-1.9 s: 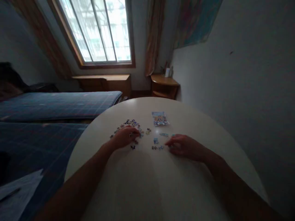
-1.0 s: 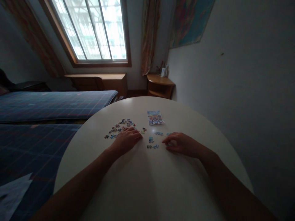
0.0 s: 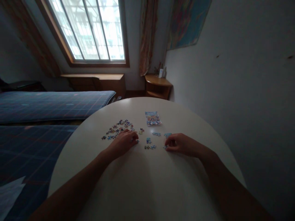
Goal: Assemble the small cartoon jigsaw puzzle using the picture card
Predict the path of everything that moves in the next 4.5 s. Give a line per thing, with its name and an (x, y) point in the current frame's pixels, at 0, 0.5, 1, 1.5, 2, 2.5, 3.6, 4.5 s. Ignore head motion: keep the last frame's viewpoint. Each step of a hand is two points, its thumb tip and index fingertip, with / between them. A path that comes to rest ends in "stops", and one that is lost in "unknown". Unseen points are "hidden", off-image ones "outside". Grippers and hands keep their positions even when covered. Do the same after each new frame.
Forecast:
light blue puzzle piece: (137, 141) (150, 149) (149, 158) (149, 158) (149, 158) (149, 158) hidden hidden
blue patterned puzzle piece: (165, 147) (162, 153) stops
gray-blue puzzle piece: hidden hidden hidden hidden hidden (142, 124) (165, 143) (166, 145)
left hand: (136, 141)/(136, 141) (149, 150)/(149, 150) (143, 140)/(144, 136) (136, 129)/(134, 125) (132, 124)/(132, 124) (141, 125)/(142, 125) (156, 151)/(159, 148) (154, 149)/(156, 150)
right hand: (167, 150)/(166, 148) (165, 156)/(163, 153) (164, 157)/(162, 153) (164, 158)/(163, 153) (164, 158)/(163, 153) (166, 155)/(165, 152) (167, 141)/(165, 139) (168, 146)/(168, 145)

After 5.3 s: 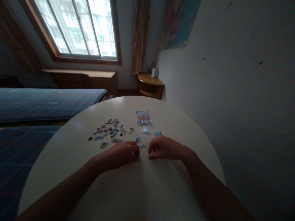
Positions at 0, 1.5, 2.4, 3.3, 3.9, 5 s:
left hand: (136, 157)/(137, 159) (143, 142)/(144, 141) (145, 145)/(146, 144) (138, 146)/(138, 142) (120, 139)/(121, 137) (104, 136)/(103, 138)
right hand: (149, 160)/(150, 156) (155, 140)/(153, 140) (157, 145)/(155, 145) (151, 146)/(149, 145) (154, 155)/(155, 151) (158, 139)/(158, 139)

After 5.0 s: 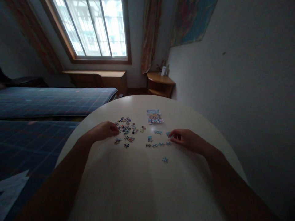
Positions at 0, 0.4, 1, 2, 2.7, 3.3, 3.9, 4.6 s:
left hand: (117, 133)/(116, 135) (111, 133)/(110, 134) (105, 134)/(104, 131) (118, 134)/(114, 135) (113, 126)/(111, 127) (123, 126)/(122, 124) (128, 126)/(128, 121) (121, 124)/(123, 122)

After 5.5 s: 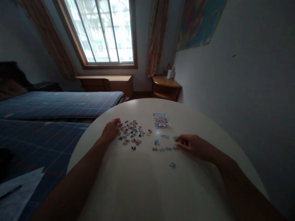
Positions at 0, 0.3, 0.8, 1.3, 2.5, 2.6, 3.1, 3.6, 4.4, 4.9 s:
blue and white puzzle piece: (141, 131) (141, 131) (141, 131) (141, 131) (140, 130) (140, 130) (142, 130) (158, 139) (161, 139) (160, 143)
left hand: (117, 124)/(120, 120) (118, 123)/(120, 119) (123, 124)/(124, 121) (129, 126)/(130, 123) (138, 130)/(140, 129) (139, 130)/(140, 130) (140, 130)/(139, 129) (158, 139)/(155, 139) (159, 141)/(161, 140) (157, 139)/(156, 140)
right hand: (176, 144)/(176, 144) (177, 144)/(176, 144) (176, 144)/(175, 143) (176, 144)/(176, 144) (176, 145)/(175, 144) (176, 145)/(175, 144) (175, 143)/(174, 143) (160, 143)/(161, 135) (159, 145)/(165, 143) (159, 145)/(164, 146)

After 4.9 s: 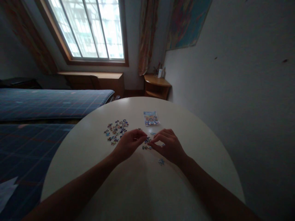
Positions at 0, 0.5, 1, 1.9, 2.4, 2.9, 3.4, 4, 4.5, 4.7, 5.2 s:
left hand: (147, 138)/(146, 139) (143, 138)/(143, 138) (138, 143)/(148, 142) (136, 145)/(149, 142) (137, 145)/(148, 140) (137, 145)/(148, 140) (137, 145)/(149, 140) (138, 147)/(151, 143) (136, 144)/(145, 143) (139, 143)/(144, 143) (140, 146)/(145, 144)
right hand: (148, 143)/(153, 144) (149, 143)/(150, 137) (148, 143)/(149, 139) (150, 142)/(151, 138) (149, 143)/(149, 138) (150, 143)/(149, 140) (149, 143)/(148, 142) (158, 140)/(155, 139) (146, 150)/(147, 145) (145, 149)/(146, 146) (147, 148)/(146, 147)

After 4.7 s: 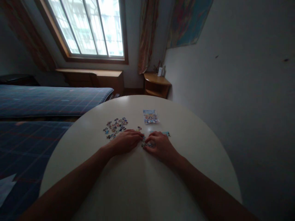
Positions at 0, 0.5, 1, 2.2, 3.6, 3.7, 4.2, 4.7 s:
left hand: (138, 141)/(144, 141) (139, 144)/(144, 142) (140, 145)/(144, 142) (141, 146)/(146, 144) (142, 149)/(143, 147) (142, 149)/(144, 147) (140, 150)/(143, 145) (140, 150)/(142, 145)
right hand: (144, 147)/(145, 144) (146, 146)/(145, 145) (146, 147)/(144, 144) (150, 147)/(150, 145) (150, 147)/(149, 145) (150, 147)/(149, 145) (158, 135)/(156, 132) (153, 139)/(153, 137)

